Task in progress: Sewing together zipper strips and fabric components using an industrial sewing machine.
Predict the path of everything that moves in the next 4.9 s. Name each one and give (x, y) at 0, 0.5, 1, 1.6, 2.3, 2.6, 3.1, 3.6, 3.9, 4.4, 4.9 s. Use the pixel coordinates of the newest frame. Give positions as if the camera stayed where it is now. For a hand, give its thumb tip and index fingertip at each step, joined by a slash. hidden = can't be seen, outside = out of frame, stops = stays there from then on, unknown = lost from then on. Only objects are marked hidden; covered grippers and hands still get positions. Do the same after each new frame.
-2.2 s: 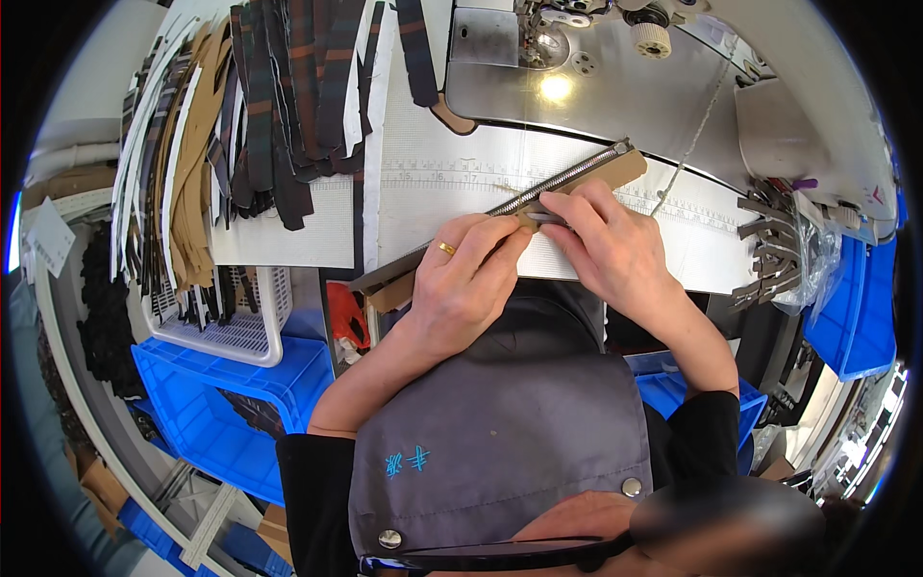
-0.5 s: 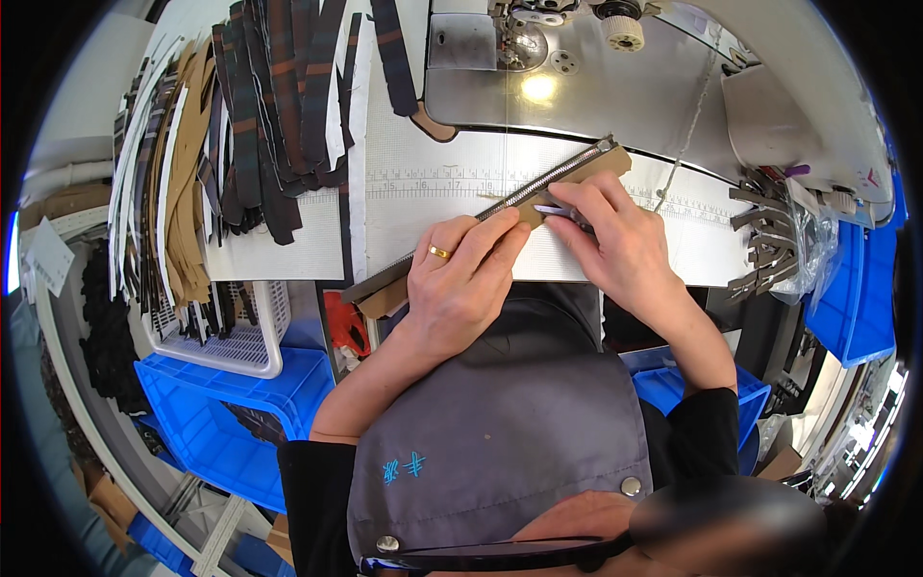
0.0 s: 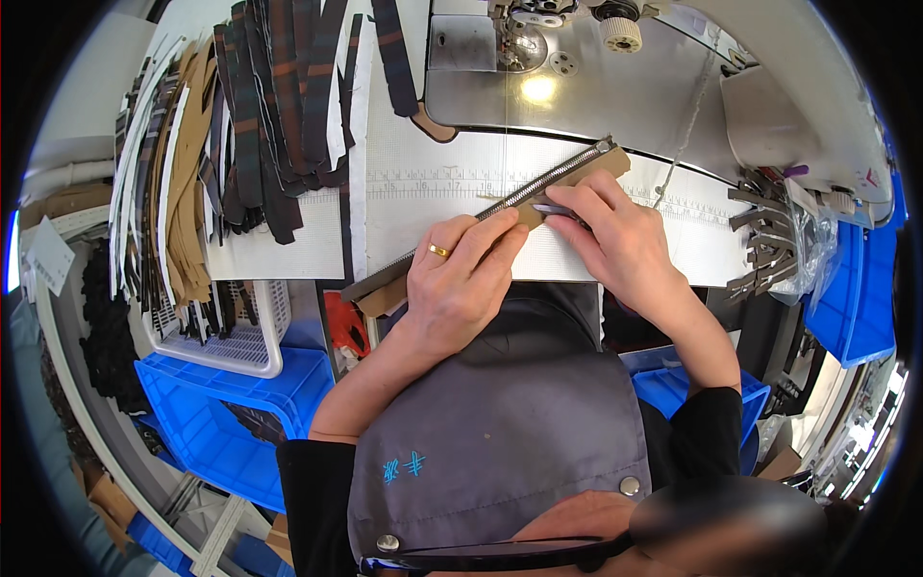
zipper with plaid and tan fabric strips: (496, 211) (495, 210) (494, 210) (497, 220) (495, 270) (489, 245) (515, 238) (543, 218) (542, 202) (533, 191) (509, 209)
metal thread snips: (562, 212) (561, 213) (584, 213) (530, 208) (556, 221) (669, 125) (629, 121) (629, 121) (629, 121) (629, 121) (630, 128)
left hand: (490, 249)/(517, 225) (494, 252)/(517, 225) (490, 249)/(512, 228) (475, 238)/(481, 208) (467, 262)/(484, 238) (435, 272)/(433, 260) (495, 256)/(508, 249) (493, 258)/(510, 219) (441, 227)/(451, 203) (498, 191)/(501, 186) (480, 173)/(480, 172)
right hand: (554, 220)/(558, 197) (555, 222)/(558, 197) (566, 209)/(561, 176) (540, 198)/(507, 194) (512, 225)/(518, 251) (629, 103)/(612, 106) (525, 248)/(494, 227) (518, 252)/(505, 244) (544, 233)/(541, 233) (530, 240)/(528, 252) (655, 144)/(649, 113)

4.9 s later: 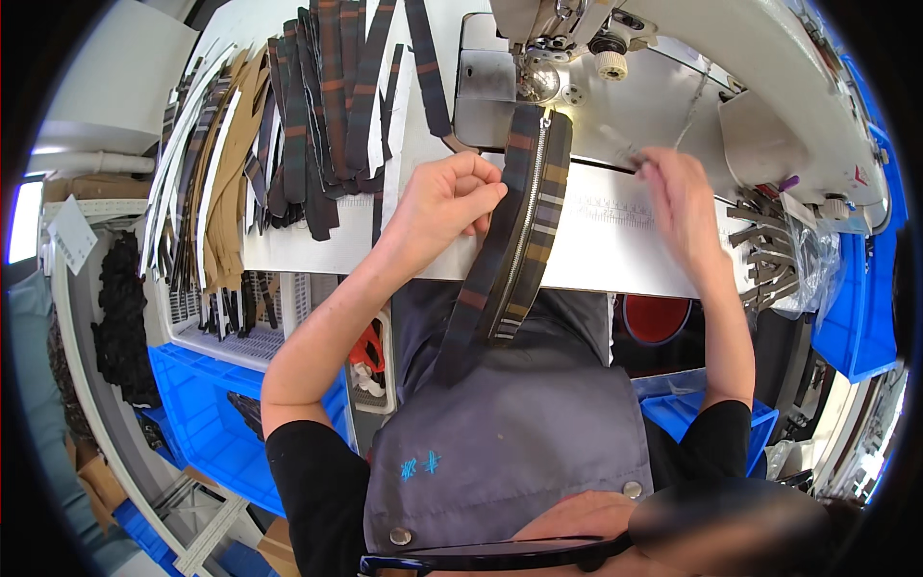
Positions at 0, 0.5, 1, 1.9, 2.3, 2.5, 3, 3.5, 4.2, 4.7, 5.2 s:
zipper with plaid and tan fabric strips: (524, 224) (525, 230) (527, 228) (532, 234) (531, 231) (530, 231) (529, 234) (537, 233) (535, 240) (537, 236) (537, 232)
metal thread snips: (629, 150) (573, 207) (571, 205) (564, 203) (566, 205) (563, 208) (562, 242) (604, 214) (662, 186) stops
left hand: (499, 190)/(499, 190) (507, 209)/(510, 167) (506, 212)/(514, 167) (526, 219)/(510, 204) (521, 227)/(516, 224) (518, 230)/(515, 229) (511, 225)/(509, 222) (477, 296)/(484, 274) (497, 283)/(513, 260) (498, 284)/(512, 262) (493, 280)/(536, 254)
right hand: (655, 166)/(648, 138) (572, 229)/(565, 186) (569, 226)/(562, 188) (554, 220)/(558, 186) (559, 221)/(566, 187) (556, 221)/(563, 192) (543, 256)/(539, 202) (570, 233)/(576, 179) (547, 230)/(548, 220) (561, 227)/(566, 221) (574, 238)/(537, 200)

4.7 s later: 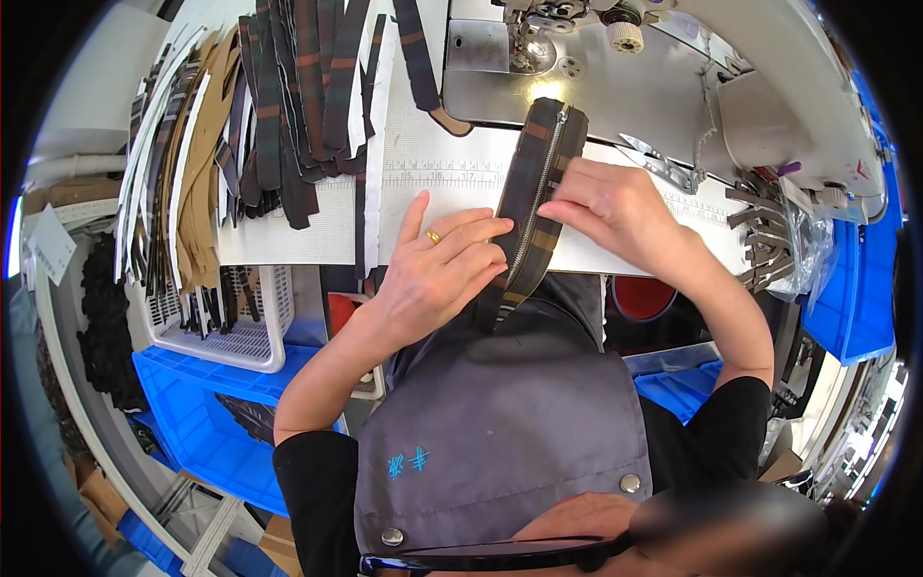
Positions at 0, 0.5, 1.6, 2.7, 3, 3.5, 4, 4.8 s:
zipper with plaid and tan fabric strips: (532, 216) (532, 211) (498, 197) (388, 297) (374, 182) (433, 161) (504, 199) (499, 194)
left hand: (491, 267)/(506, 244) (486, 263)/(531, 236) (516, 211)/(516, 187) (414, 278)/(416, 241) (412, 180)/(417, 158) (420, 174)/(434, 152) (468, 240)/(503, 212) (469, 191)/(504, 153)
right hand: (559, 207)/(564, 200) (571, 217)/(533, 178) (565, 231)/(569, 222) (574, 84)/(584, 55) (583, 60)/(585, 53) (543, 143)/(521, 123) (530, 159)/(505, 109) (531, 199)/(518, 173)

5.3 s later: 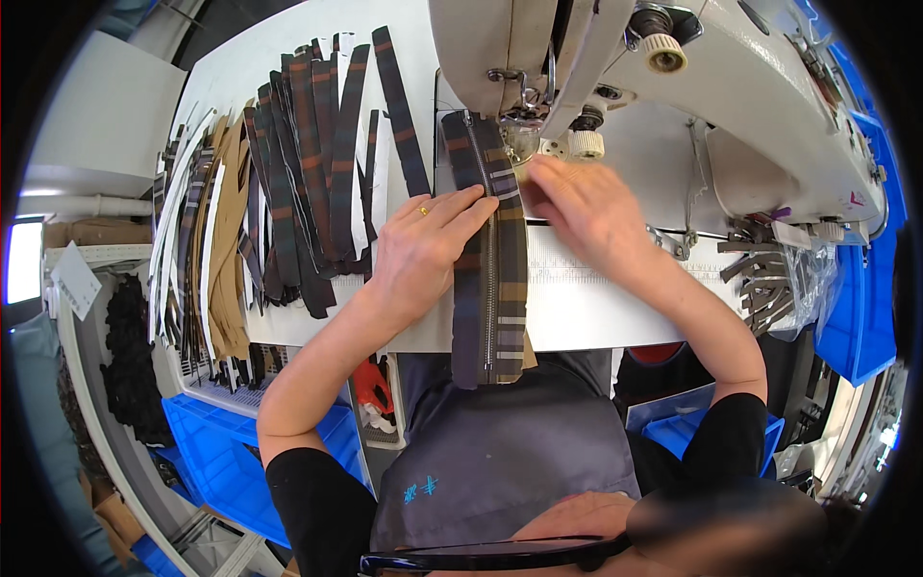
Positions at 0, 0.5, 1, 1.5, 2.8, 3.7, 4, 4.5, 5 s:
zipper with plaid and tan fabric strips: (490, 245) (500, 228) (485, 218) (476, 224) (478, 228) (519, 222) stops
left hand: (460, 229)/(487, 194) (458, 207)/(494, 169) (492, 168)/(495, 155) (478, 186)/(489, 163) (467, 186)/(496, 167) (468, 204)/(511, 173) (467, 203)/(512, 173) (466, 201)/(507, 173) (475, 199)/(512, 165)
right hand: (540, 204)/(530, 164) (531, 183)/(520, 159) (526, 245)/(538, 224) (514, 235)/(504, 223) (499, 278)/(502, 220) (855, 212)/(864, 204) (846, 226)/(852, 219) (556, 165)/(552, 152) (533, 165)/(529, 147)

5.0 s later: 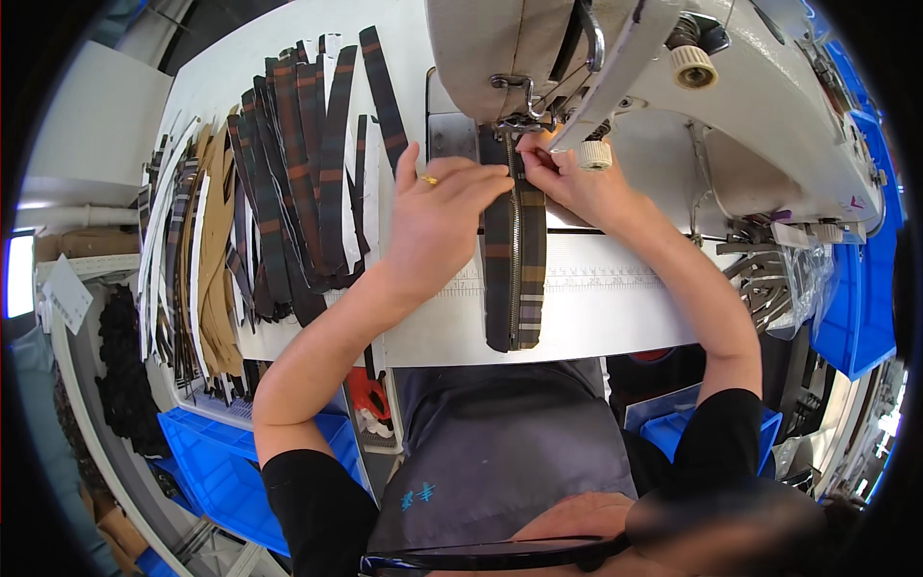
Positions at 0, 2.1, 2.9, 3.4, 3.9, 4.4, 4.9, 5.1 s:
left hand: (470, 205)/(508, 170) (497, 205)/(485, 163) stops
right hand: (528, 168)/(524, 150) (886, 200)/(885, 194) (879, 226)/(874, 211) (878, 234)/(874, 219) (884, 217)/(876, 205) (893, 235)/(895, 223) (562, 166)/(551, 144) (557, 177)/(535, 146)

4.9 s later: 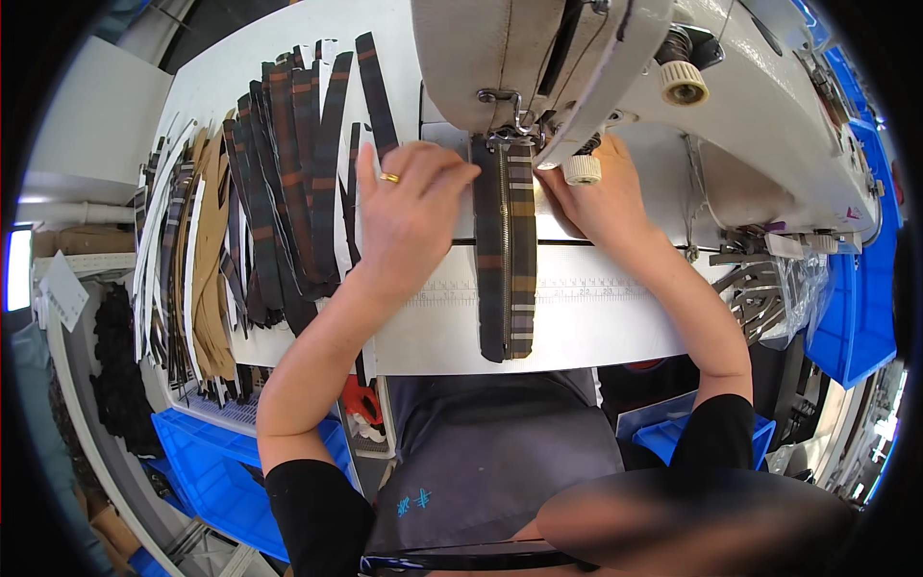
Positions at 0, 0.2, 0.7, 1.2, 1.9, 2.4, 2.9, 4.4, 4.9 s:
zipper with plaid and tan fabric strips: (505, 234) (506, 239) (507, 240) (507, 239) (505, 235) (506, 234) (505, 228) (505, 213) (497, 194)
left hand: (462, 188)/(458, 173) (498, 220)/(492, 177) (500, 223)/(494, 179) (500, 223)/(493, 177) (499, 219)/(494, 173) (496, 218)/(492, 171) (496, 210)/(494, 163) (481, 329)/(497, 306) (424, 191)/(433, 161)
right hand: (555, 175)/(545, 153) (550, 187)/(528, 156) (542, 169)/(537, 150) (536, 165)/(534, 161) (539, 170)/(534, 159) (544, 195)/(514, 152) (546, 192)/(518, 158) (539, 330)/(525, 307) (611, 213)/(601, 178)

